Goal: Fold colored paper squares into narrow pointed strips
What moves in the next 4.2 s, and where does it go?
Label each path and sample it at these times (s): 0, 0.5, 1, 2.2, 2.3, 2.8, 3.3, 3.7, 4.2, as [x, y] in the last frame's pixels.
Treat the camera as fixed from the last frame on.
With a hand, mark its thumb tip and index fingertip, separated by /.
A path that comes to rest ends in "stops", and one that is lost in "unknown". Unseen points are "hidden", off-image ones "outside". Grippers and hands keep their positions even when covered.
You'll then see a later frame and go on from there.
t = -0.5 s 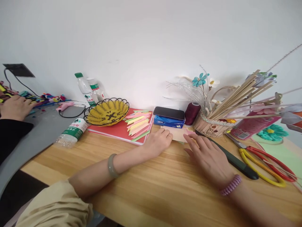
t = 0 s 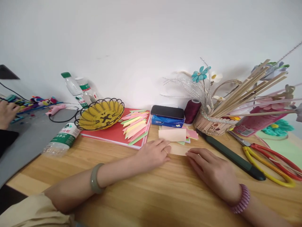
peach paper sheet with a lengthwise crease: [178, 149] [175, 162] [176, 166] [175, 162] [174, 162] [176, 159] [178, 160] [177, 162] [178, 163]
flat peach paper sheet: [172, 135] [175, 136] [174, 151] [178, 137] [180, 140] [177, 133] stops
left hand: [170, 156]/[169, 149] [164, 139]/[169, 135] [171, 161]/[168, 149] [171, 144]/[176, 142] [172, 144]/[177, 143] [170, 163]/[168, 160] [163, 157]/[165, 159] [162, 156]/[164, 156] [162, 156]/[164, 159]
right hand: [192, 159]/[188, 155] [195, 170]/[187, 166] [196, 172]/[185, 166] [196, 172]/[185, 168] [196, 172]/[185, 167] [194, 169]/[184, 165] [192, 162]/[190, 163] [191, 159]/[191, 159] [189, 159]/[190, 158]

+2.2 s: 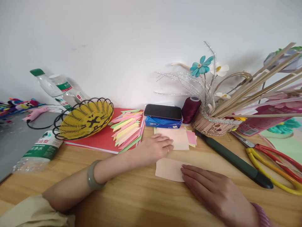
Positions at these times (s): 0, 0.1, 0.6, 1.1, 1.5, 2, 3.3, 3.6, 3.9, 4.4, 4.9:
left hand: [167, 149]/[173, 146] [168, 149]/[174, 147] [166, 174]/[164, 170] [158, 166]/[160, 169] [158, 164]/[159, 164] [158, 165]/[160, 168] [157, 162]/[159, 168] [157, 162]/[159, 168] [157, 162]/[158, 168] [156, 163]/[157, 168] [154, 172]/[165, 166]
right hand: [197, 186]/[183, 179] [196, 186]/[183, 179] [194, 181]/[182, 175] [191, 172]/[189, 172] [190, 167]/[190, 166] [188, 167]/[189, 164] [189, 167]/[190, 169] [189, 167]/[190, 168] [189, 165]/[190, 166] [189, 166]/[190, 164] [192, 169]/[187, 170]

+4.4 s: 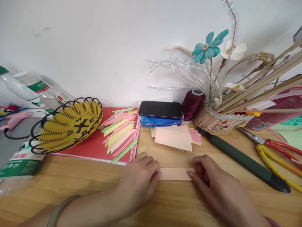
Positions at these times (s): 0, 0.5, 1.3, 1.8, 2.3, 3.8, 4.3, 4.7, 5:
peach paper sheet with a lengthwise crease: [176, 174] [177, 174] [174, 175] [175, 176] [175, 175] [191, 181] [195, 176] [180, 186] [185, 181]
left hand: [155, 170]/[157, 176] [153, 179]/[165, 172] [138, 186]/[159, 173] [162, 194]/[176, 182] [138, 192]/[155, 178] [183, 177]/[179, 166] [201, 183]/[198, 175] [181, 179]/[183, 179] [177, 180]/[183, 162]
right hand: [192, 171]/[193, 168] [196, 177]/[190, 176] [201, 208]/[186, 184] [202, 210]/[192, 184] [206, 208]/[194, 184] [205, 193]/[194, 173] [201, 200]/[193, 189] [213, 207]/[186, 187] [204, 198]/[188, 183]

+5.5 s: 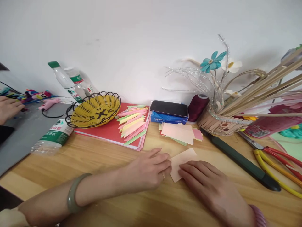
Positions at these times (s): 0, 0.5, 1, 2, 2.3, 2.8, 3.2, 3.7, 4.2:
peach paper sheet with a lengthwise crease: [182, 163] [181, 160] [180, 159] [181, 159] [181, 160] [172, 178] [180, 173] stops
left hand: [167, 173]/[170, 170] [164, 179]/[170, 171] [164, 182]/[172, 172] [165, 185]/[172, 172] [165, 183]/[171, 172] [164, 163]/[165, 160] [175, 156]/[173, 156] [172, 170]/[176, 158] [172, 162]/[175, 159]
right hand: [190, 180]/[179, 173] [182, 173]/[180, 177] [180, 168]/[182, 175] [180, 167]/[182, 175] [186, 170]/[185, 170] [180, 196]/[170, 190] [188, 175]/[180, 178] [190, 162]/[187, 158] [184, 154]/[186, 156]

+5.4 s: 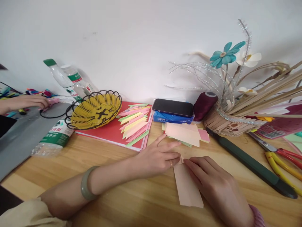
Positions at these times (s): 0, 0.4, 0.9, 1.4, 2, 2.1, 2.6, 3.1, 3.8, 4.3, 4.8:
left hand: [175, 162]/[179, 161] [176, 161]/[177, 159] [176, 166]/[179, 164] [176, 166]/[178, 164] [178, 166]/[178, 164] [178, 166]/[178, 163] [177, 167]/[179, 164] [174, 166]/[181, 164] stops
right hand: [195, 169]/[185, 165] [196, 173]/[184, 166] [195, 173]/[184, 166] [194, 174]/[184, 166] [191, 166]/[182, 164] [192, 166]/[180, 160] [189, 166]/[180, 161] [191, 171]/[182, 166] [190, 172]/[181, 166] [190, 173]/[180, 164] [202, 182]/[186, 168]

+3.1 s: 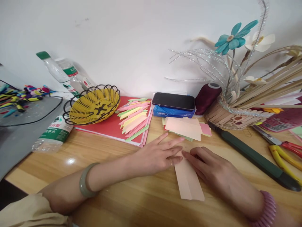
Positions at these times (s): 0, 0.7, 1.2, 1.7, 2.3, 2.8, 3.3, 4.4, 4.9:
peach paper sheet with a lengthwise crease: [188, 177] [188, 177] [187, 176] [187, 177] [182, 163] [180, 154] [181, 154] stops
left hand: [175, 160]/[182, 158] [175, 161]/[182, 158] [174, 161]/[183, 160] [174, 161]/[181, 159] [173, 151]/[183, 152] [169, 170]/[168, 171] [168, 171]/[172, 168] [167, 169]/[172, 166] [172, 169]/[174, 165]
right hand: [192, 164]/[183, 160] [191, 165]/[182, 160] [191, 166]/[180, 158] [203, 176]/[187, 162] [192, 184]/[183, 180] [185, 168]/[181, 170] [195, 164]/[185, 160] [183, 161]/[187, 169] [184, 161]/[187, 169]

